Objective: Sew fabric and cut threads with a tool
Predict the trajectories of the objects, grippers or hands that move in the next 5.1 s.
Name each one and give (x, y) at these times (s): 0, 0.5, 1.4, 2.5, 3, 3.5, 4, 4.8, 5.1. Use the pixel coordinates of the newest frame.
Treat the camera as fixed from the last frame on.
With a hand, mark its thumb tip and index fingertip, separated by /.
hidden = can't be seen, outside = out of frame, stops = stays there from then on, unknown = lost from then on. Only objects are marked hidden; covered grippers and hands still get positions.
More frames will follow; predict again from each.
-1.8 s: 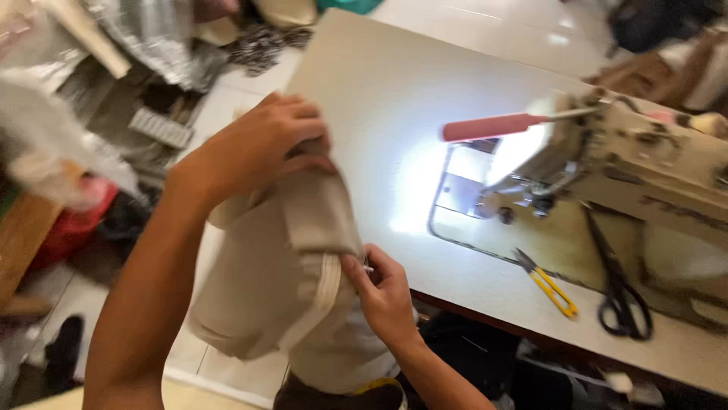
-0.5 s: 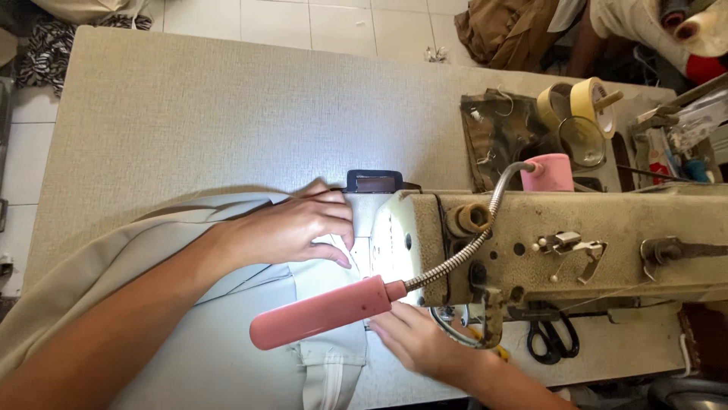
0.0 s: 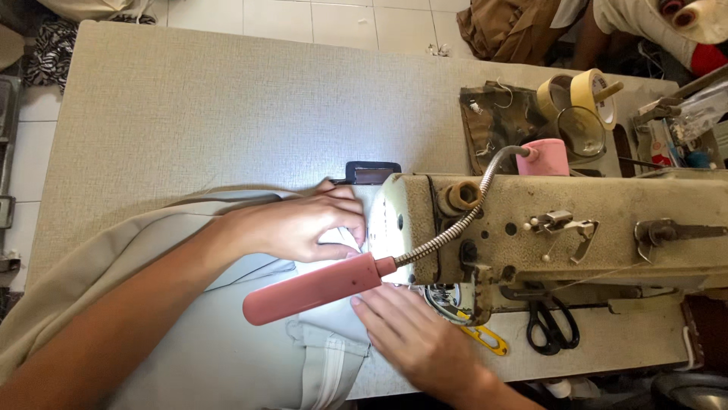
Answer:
beige zippered fabric cover: (210, 313) (222, 300) (223, 298) (199, 266) (185, 289) (177, 317) (176, 326) (300, 242) (248, 322)
left hand: (358, 257)/(355, 248) (370, 233)/(368, 222) (372, 216)/(373, 201) (359, 363)/(383, 280) (349, 367)/(373, 304) (352, 376)/(376, 314) (358, 380)/(379, 318) (328, 323)/(369, 274) (354, 355)/(381, 315)
right hand: (365, 330)/(356, 303) (381, 321)/(370, 298) (382, 307)/(377, 281) (380, 333)/(373, 310) (585, 330)/(620, 318) (592, 335)/(618, 326) (599, 341)/(626, 329) outside outside

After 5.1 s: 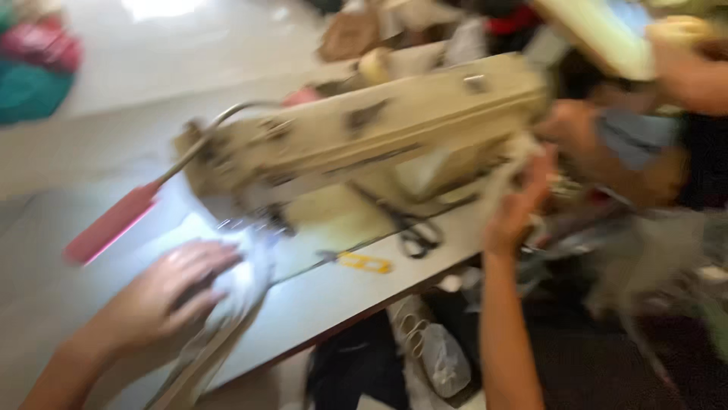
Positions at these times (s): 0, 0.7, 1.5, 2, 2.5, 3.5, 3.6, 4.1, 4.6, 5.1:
beige zippered fabric cover: (102, 290) (47, 333) (33, 331) (43, 330) (52, 331) (28, 330) (36, 327) (17, 339) (28, 342) (21, 345)
left hand: (221, 294)/(241, 260) outside/(173, 366) (105, 396)/(148, 363) (152, 409)/(174, 376) outside/(185, 380) (234, 302)/(238, 269) (231, 302)/(238, 268) (229, 303)/(234, 271) (234, 298)/(236, 265) (240, 286)/(234, 253)
right hand: (512, 196)/(545, 159) (275, 280)/(271, 274) (243, 267)/(234, 264) (230, 301)/(221, 297) (235, 312)/(224, 302) (226, 311)/(226, 315) (226, 314)/(222, 314) (230, 316)/(226, 318) (237, 310)/(231, 311) (239, 297)/(233, 300)

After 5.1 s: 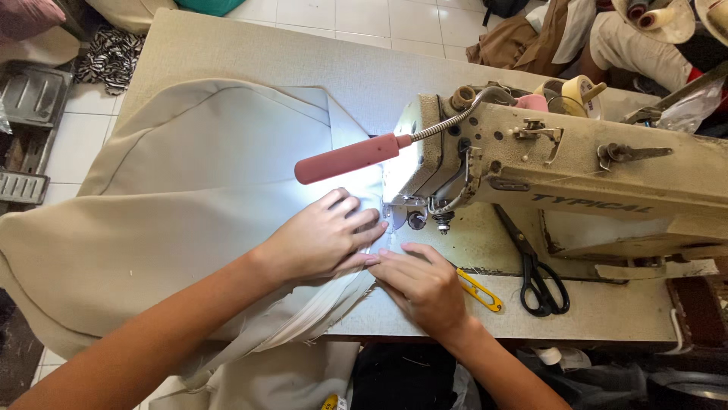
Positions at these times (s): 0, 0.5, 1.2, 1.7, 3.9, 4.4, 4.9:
beige zippered fabric cover: (199, 222) (208, 218) (204, 224) (204, 226) (225, 218) (220, 220) (230, 222)
left hand: (378, 260)/(383, 225) (377, 256)/(375, 233) (372, 247)/(372, 224) (367, 269)/(372, 240) unknown
right hand: (374, 272)/(368, 271) (374, 268)/(373, 266) (377, 257)/(373, 255) (386, 273)/(383, 262) (384, 288)/(373, 280) (383, 287)/(373, 279) (378, 294)/(371, 282)

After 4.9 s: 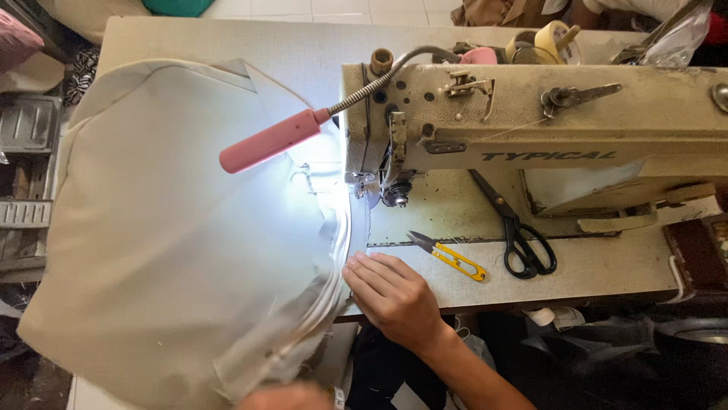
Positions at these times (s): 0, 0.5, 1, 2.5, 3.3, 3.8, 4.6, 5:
beige zippered fabric cover: (188, 228) (181, 223) (177, 230) (183, 227) (181, 222) (171, 223) (180, 212) (182, 215)
left hand: (354, 398)/(344, 349) (352, 274)/(356, 222) (349, 271)/(356, 223) (347, 271)/(358, 236) (339, 288)/(353, 253) (328, 305)/(321, 298) (328, 299)/(323, 298) (354, 267)/(344, 252)
right hand: (350, 282)/(344, 270) (347, 285)/(342, 278) (348, 283)/(342, 276) (351, 266)/(344, 256) (358, 272)/(349, 263) (350, 268)/(338, 255) (352, 264)/(339, 257) (346, 273)/(342, 270)

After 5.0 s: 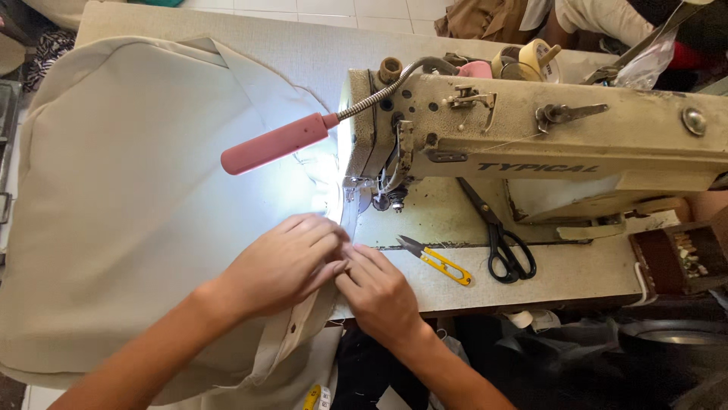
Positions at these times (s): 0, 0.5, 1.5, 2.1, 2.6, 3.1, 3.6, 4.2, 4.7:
beige zippered fabric cover: (171, 211) (171, 213) (165, 220) (159, 226) (158, 229) (160, 229) (158, 223) (157, 219) (156, 226)
left hand: (347, 267)/(336, 252) (337, 267)/(347, 227) (336, 263)/(348, 225) (340, 253)/(349, 216) (344, 251)/(349, 217) (343, 251)/(350, 227) (342, 247)/(347, 222) stops
right hand: (339, 273)/(334, 270) (337, 272)/(330, 271) (341, 271)/(330, 263) (338, 264)/(334, 260) (342, 266)/(335, 259) (344, 263)/(337, 255) (344, 259)/(336, 249) (344, 259)/(336, 240) (369, 261)/(367, 238)

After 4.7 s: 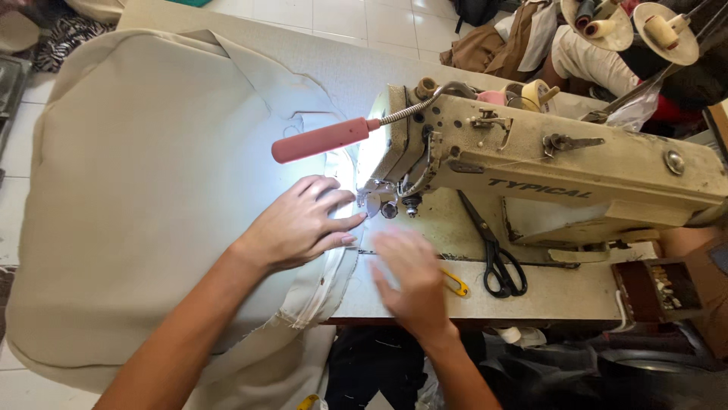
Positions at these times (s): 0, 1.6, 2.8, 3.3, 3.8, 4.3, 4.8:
beige zippered fabric cover: (182, 205) (223, 187) (163, 238) (162, 228) (165, 229) (160, 232) (162, 235)
yellow thread snips: (449, 280) (449, 280) (365, 261) (355, 251) (359, 242) (361, 240) (353, 240)
left hand: (356, 243)/(362, 221) (353, 237)/(368, 216) (334, 286)/(334, 239) (332, 277)/(324, 232) (312, 229)/(324, 219) (305, 228)/(325, 207) (307, 228)/(326, 205)
right hand: (377, 261)/(377, 240) outside (354, 262)/(361, 253) (333, 248)/(343, 243) (342, 248)/(353, 236) (346, 246)/(357, 238) (337, 246)/(350, 236)

